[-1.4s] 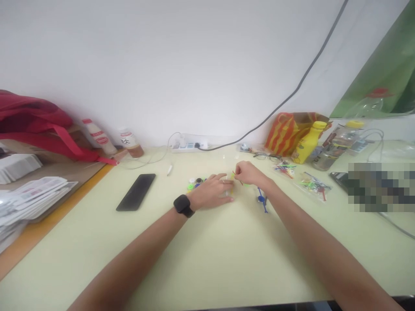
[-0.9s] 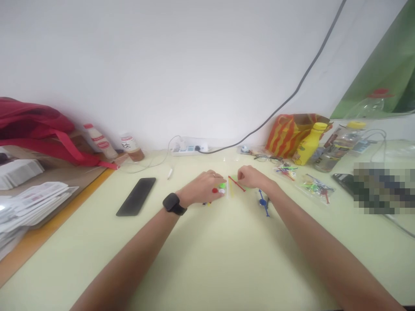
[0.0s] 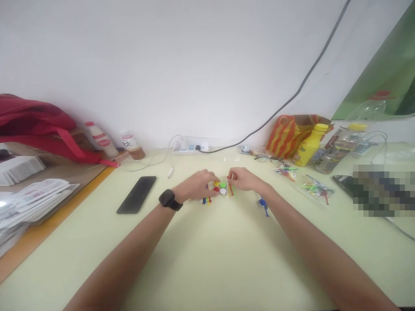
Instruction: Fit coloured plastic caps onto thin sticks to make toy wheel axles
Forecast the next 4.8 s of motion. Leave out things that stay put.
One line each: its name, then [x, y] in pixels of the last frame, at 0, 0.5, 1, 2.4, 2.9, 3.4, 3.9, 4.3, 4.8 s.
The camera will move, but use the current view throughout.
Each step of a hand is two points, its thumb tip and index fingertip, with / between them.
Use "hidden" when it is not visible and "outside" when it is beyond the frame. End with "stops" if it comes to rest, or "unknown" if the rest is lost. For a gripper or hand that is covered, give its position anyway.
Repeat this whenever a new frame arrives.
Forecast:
blue plastic stick: [265, 206] [265, 206] [264, 207] [224, 163] [239, 186] [237, 190] stops
blue plastic cap: [262, 202] [262, 202] [261, 202] [222, 170] [227, 209] [214, 195] stops
black plastic stick: [267, 203] [267, 203] [267, 203] [267, 203] [267, 203] [270, 198] [259, 187] [247, 169] [224, 173]
black plastic cap: hidden hidden hidden hidden hidden hidden hidden [245, 164] [223, 168]
left hand: [219, 193]/[221, 186] [225, 190]/[226, 188] [214, 180]/[213, 176] [224, 177]/[224, 173] [228, 215]/[230, 214] [214, 198]/[220, 194] [216, 196]/[220, 192] [222, 184]/[225, 175] [224, 169]/[226, 165]
right hand: [230, 182]/[229, 182] [229, 183]/[228, 182] [262, 206]/[266, 203] [227, 170]/[221, 170] [237, 191]/[233, 182] [278, 201]/[268, 195] [262, 192]/[264, 189] [236, 173]/[242, 167] [227, 170]/[221, 165]

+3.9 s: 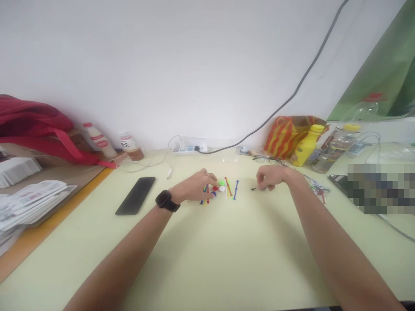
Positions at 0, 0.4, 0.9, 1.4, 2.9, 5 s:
blue plastic stick: [236, 190] [236, 190] [236, 190] [236, 190] [232, 192] [227, 192]
black plastic stick: [257, 187] [247, 169] [225, 173] [228, 161] [234, 192] [228, 193]
black plastic cap: hidden [244, 164] [222, 168] [220, 174] [216, 193] [216, 194]
left hand: [215, 196]/[220, 193] [222, 185]/[224, 176] [224, 170]/[225, 166] [227, 179]/[223, 178] [223, 197]/[225, 192] [208, 177]/[208, 174]
right hand: [261, 192]/[263, 189] [235, 173]/[241, 168] [226, 170]/[220, 165] [230, 170]/[222, 167] [230, 186]/[225, 178] unknown

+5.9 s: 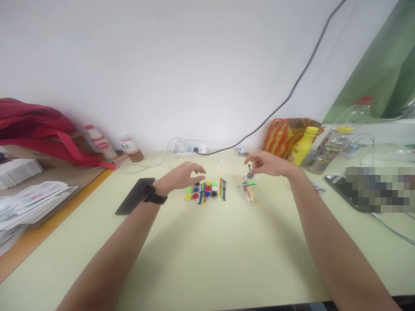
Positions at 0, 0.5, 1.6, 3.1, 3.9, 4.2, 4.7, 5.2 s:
small clear plastic bag: [249, 184] [257, 176] [264, 170] hidden hidden hidden hidden hidden
black plastic stick: [250, 168] [256, 164] [266, 159] [253, 187] [224, 162] [229, 167] [230, 169] [238, 170]
black plastic cap: hidden [256, 169] [266, 164] [249, 187] [223, 162] [229, 166] [230, 167] [232, 171]
green plastic stick: [248, 184] [259, 179] [264, 175] [250, 221] stops
green plastic cap: hidden [259, 177] [266, 173] [251, 219] stops
yellow stick with cap: [250, 194] [259, 184] [263, 181] [274, 231] stops
left hand: [205, 177]/[205, 176] [206, 176]/[206, 176] [250, 184]/[246, 159] [252, 188]/[251, 189] [227, 158]/[228, 157] [234, 163]/[232, 164] [233, 169]/[231, 168] [236, 172]/[232, 172]
right hand: [249, 173]/[246, 167] [258, 161]/[253, 162] [270, 152]/[267, 155] unknown

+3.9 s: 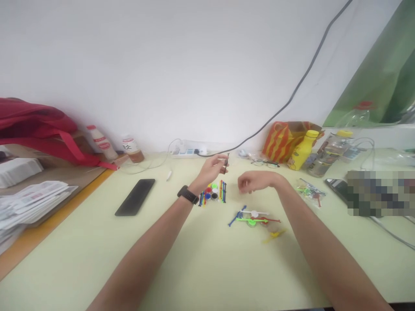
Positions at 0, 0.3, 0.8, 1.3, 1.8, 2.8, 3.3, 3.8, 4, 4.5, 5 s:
black plastic stick: [226, 164] [231, 169] [232, 171] [239, 172] [249, 185] stops
black plastic cap: [225, 164] [231, 168] [231, 169] [234, 172] [234, 186] hidden hidden [230, 186] stops
blue plastic stick: [237, 216] [237, 216] [237, 216] [237, 216] [237, 216] [237, 216] [242, 228] [232, 215] [229, 178] [238, 164] [242, 173]
blue plastic cap: [240, 214] [240, 214] [240, 214] [240, 214] [240, 214] [240, 214] [245, 227] [235, 212] [232, 179] [235, 163] [236, 171]
left hand: [229, 159]/[230, 159] [235, 165]/[233, 166] [235, 170]/[233, 169] [237, 174]/[234, 174] [237, 192]/[239, 192] [230, 188]/[233, 182] [229, 188]/[232, 187] [228, 166]/[230, 161] [223, 153]/[226, 151] [239, 170]/[242, 164] [236, 175]/[239, 172]
right hand: [242, 198]/[243, 194] [233, 168]/[231, 169] [234, 173]/[232, 169] [236, 172]/[234, 171] [250, 188]/[245, 183] [243, 215]/[240, 214] [245, 227]/[241, 223] [238, 212]/[237, 210] [235, 180]/[236, 180] [231, 169]/[235, 163] [239, 172]/[237, 171]

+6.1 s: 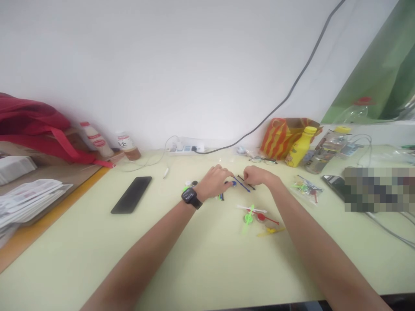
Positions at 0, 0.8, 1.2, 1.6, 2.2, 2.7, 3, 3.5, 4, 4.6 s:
green plastic stick: [248, 221] [248, 221] [248, 221] [246, 223] [243, 203] [231, 160] [232, 159] [246, 178] [245, 184] [245, 184]
green plastic cap: [248, 218] [248, 218] [248, 218] [246, 210] [243, 202] [229, 161] [230, 167] [231, 195] stops
white plastic stick: [252, 208] [252, 208] [252, 208] [252, 208] [252, 208] [252, 208] [252, 208] [252, 208] [252, 208] [236, 165]
white plastic cap: [252, 208] [252, 208] [252, 208] [252, 208] [252, 208] [252, 208] [252, 208] [252, 208] [252, 208] [234, 166]
left hand: [233, 184]/[235, 180] [228, 184]/[230, 184] [228, 184]/[229, 185] [224, 173]/[225, 173] [224, 167]/[223, 170] [235, 168]/[236, 163] [234, 171]/[231, 170] [232, 199]/[233, 200] [239, 198]/[242, 194] [236, 171]/[235, 175]
right hand: [248, 185]/[247, 185] [249, 183]/[250, 181] [253, 187]/[251, 187] [255, 228]/[244, 217] [245, 201]/[243, 201] [231, 163]/[232, 161] [236, 166]/[231, 164] [246, 184]/[241, 178] [243, 177]/[244, 176] [238, 168]/[238, 171]

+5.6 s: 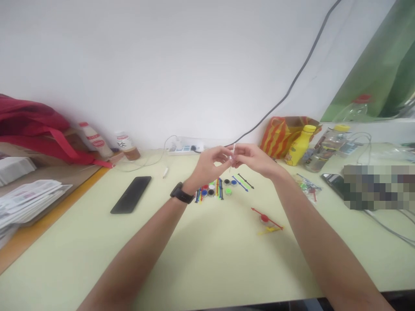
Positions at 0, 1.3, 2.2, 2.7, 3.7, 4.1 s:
white plastic stick: [233, 155] [249, 177] hidden hidden [247, 181] [247, 181]
white plastic cap: [232, 159] [239, 196] [234, 188] [234, 188] [233, 189] hidden
red plastic stick: [267, 219] [267, 219] [267, 219] [259, 202] [234, 158] [247, 175]
red plastic cap: [264, 218] [264, 218] [264, 218] [257, 201] [231, 171] [233, 199]
left hand: [236, 161]/[234, 157] [240, 201]/[240, 199] [247, 195]/[250, 184] [257, 205]/[257, 202] [235, 178]/[233, 176] [234, 203]/[235, 203]
right hand: [233, 159]/[226, 156] [250, 181]/[248, 177] [240, 162]/[245, 164] [243, 152]/[249, 158] [239, 164]/[234, 163] [245, 176]/[242, 174]

